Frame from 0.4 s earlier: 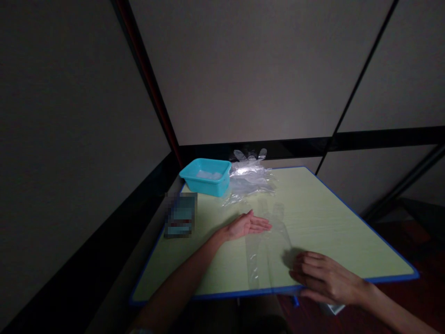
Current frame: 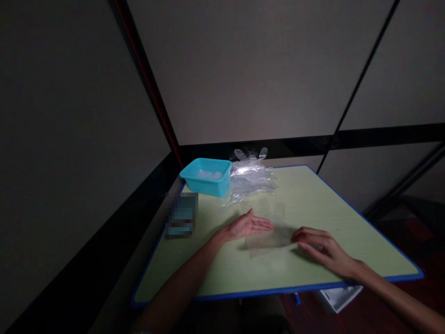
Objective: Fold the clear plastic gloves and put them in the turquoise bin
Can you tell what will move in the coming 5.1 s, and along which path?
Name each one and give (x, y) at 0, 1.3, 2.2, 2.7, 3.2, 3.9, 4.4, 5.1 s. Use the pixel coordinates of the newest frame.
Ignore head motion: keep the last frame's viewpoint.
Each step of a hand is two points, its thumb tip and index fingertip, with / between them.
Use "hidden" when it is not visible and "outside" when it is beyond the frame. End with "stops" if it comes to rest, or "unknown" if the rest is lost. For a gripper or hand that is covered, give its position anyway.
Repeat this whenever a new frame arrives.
clear plastic glove: (268, 238) (267, 220) stops
left hand: (252, 207)/(272, 225) (257, 215)/(269, 219) (256, 211)/(258, 206) (253, 215)/(243, 193) (253, 219)/(253, 200) (253, 258)/(259, 233) (248, 257)/(253, 230) (247, 235)/(252, 238)
right hand: (301, 246)/(294, 250) (284, 222)/(279, 233) (287, 226)/(287, 210) (287, 226)/(283, 213) (288, 230)/(279, 218) (298, 256)/(287, 238) (298, 248)/(289, 240) (296, 232)/(290, 232)

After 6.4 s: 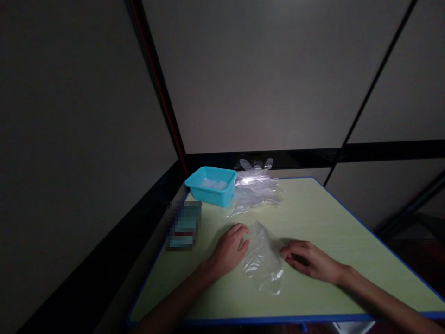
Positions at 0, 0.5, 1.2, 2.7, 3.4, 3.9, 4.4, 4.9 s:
clear plastic glove: (263, 256) (264, 256) (262, 252) (254, 243) (260, 243) stops
left hand: (246, 242)/(252, 237) (242, 265)/(250, 258) (245, 264)/(251, 265) (241, 250)/(233, 228) (281, 252)/(267, 226) (279, 258)/(259, 229) (264, 261)/(249, 234) (255, 265)/(248, 234)
right hand: (289, 261)/(283, 261) (289, 255)/(281, 252) (289, 260)/(275, 255) (263, 257)/(257, 228) (266, 252)/(256, 231) (266, 250)/(257, 230) unknown

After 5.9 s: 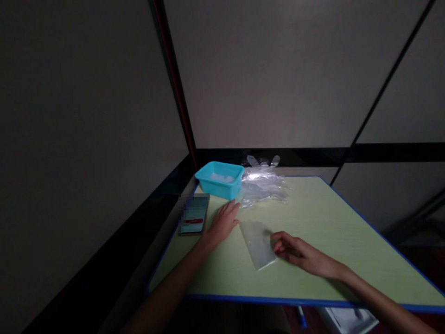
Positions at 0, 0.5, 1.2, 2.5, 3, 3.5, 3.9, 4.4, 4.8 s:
clear plastic glove: (259, 244) (259, 245) (258, 244) (257, 238) (255, 233) (251, 233) stops
left hand: (235, 220)/(240, 206) (258, 255)/(251, 228) (261, 274)/(260, 243) (250, 248)/(253, 255) (246, 233)/(245, 236) (246, 232)/(244, 227) (244, 231)/(240, 221) (255, 250)/(256, 227) (254, 253)/(254, 229)
right hand: (282, 255)/(272, 243) (275, 256)/(270, 259) (276, 263)/(276, 269) (266, 245)/(266, 243) (261, 230)/(261, 220) (253, 247)/(248, 225) (251, 256)/(249, 227) stops

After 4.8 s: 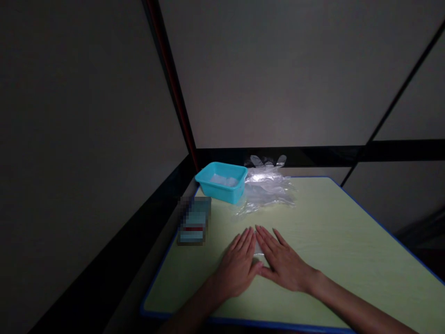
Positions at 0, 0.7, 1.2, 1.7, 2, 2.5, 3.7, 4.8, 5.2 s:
clear plastic glove: (257, 246) (260, 245) (259, 244) (266, 235) (266, 225) (270, 199) (250, 200) stops
turquoise plastic bin: (222, 182) (222, 182) (222, 182) (222, 182) (221, 181) (224, 180) (255, 196) stops
left hand: (259, 265)/(260, 237) (258, 263)/(259, 235) (252, 256)/(259, 246) (254, 229)/(253, 229) (222, 188)/(221, 195) (223, 186)/(219, 190) (238, 204)/(239, 201) (237, 205)/(239, 199) (239, 206)/(240, 204)
right hand: (258, 271)/(254, 235) (263, 266)/(256, 241) (272, 250)/(269, 254) (270, 232)/(274, 221) (271, 221)/(274, 215) (273, 199)/(281, 201) (245, 197)/(241, 199) (253, 223)/(233, 198) (252, 225)/(233, 202)

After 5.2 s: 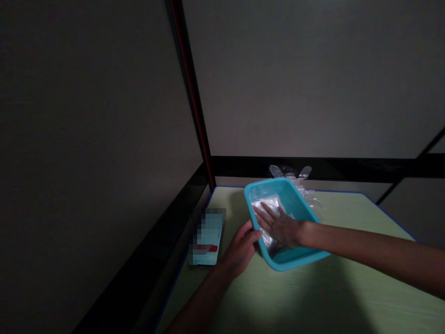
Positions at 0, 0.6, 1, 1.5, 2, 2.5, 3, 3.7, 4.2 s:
clear plastic glove: (270, 219) (271, 224) (270, 228) (276, 234) (276, 235) (275, 234) (279, 236) (275, 233) (274, 232)
turquoise plastic bin: (284, 224) (286, 229) (284, 231) (286, 232) (286, 231) (286, 232) (286, 233) (286, 231) hidden
right hand: (274, 248)/(251, 218) (273, 249)/(253, 229) (280, 253)/(254, 227) (298, 255)/(260, 224) (296, 246)/(258, 225) (295, 247)/(261, 229) (284, 247)/(279, 244) (284, 253)/(284, 251) (291, 249)/(287, 249)

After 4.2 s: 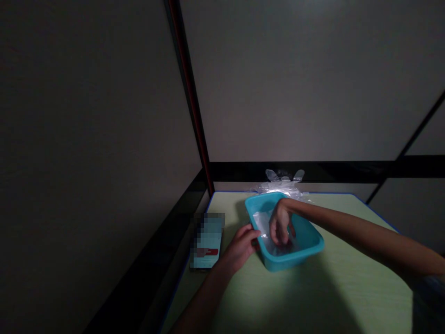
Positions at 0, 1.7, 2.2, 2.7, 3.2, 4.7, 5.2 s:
clear plastic glove: (272, 233) (241, 199) stops
clear plastic glove: hidden hidden (280, 215) (284, 210) (289, 204) (290, 258) (292, 259)
right hand: (288, 247)/(284, 249) (272, 232)/(265, 219) (281, 219)/(283, 202) (284, 202)/(284, 197) (291, 179)/(285, 179) (302, 251)/(296, 228) (309, 242)/(304, 240)

